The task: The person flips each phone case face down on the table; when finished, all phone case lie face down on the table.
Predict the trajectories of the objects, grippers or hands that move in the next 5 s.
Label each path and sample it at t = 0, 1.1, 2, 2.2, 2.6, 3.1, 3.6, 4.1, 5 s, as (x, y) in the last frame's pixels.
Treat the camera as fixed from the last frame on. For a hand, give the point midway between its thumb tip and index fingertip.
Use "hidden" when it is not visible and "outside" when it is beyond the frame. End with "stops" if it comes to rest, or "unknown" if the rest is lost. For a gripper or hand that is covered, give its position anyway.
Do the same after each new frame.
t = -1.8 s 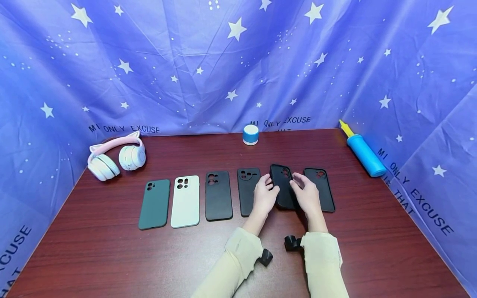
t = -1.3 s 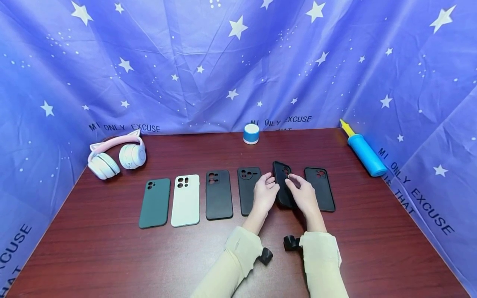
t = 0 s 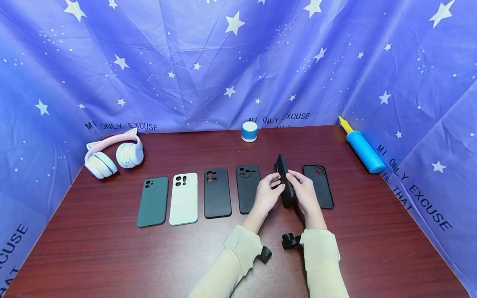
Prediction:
right hand: (291, 172) (299, 173) (298, 176) (297, 176) (301, 173) (332, 172) (335, 179) (334, 182) (330, 182)

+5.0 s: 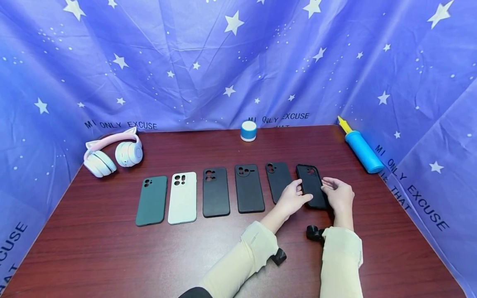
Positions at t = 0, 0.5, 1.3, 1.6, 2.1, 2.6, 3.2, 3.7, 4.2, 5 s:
right hand: (328, 182) (326, 179) (320, 175) (319, 175) (319, 175) (321, 174) (319, 174) (328, 175) (331, 179) (324, 181)

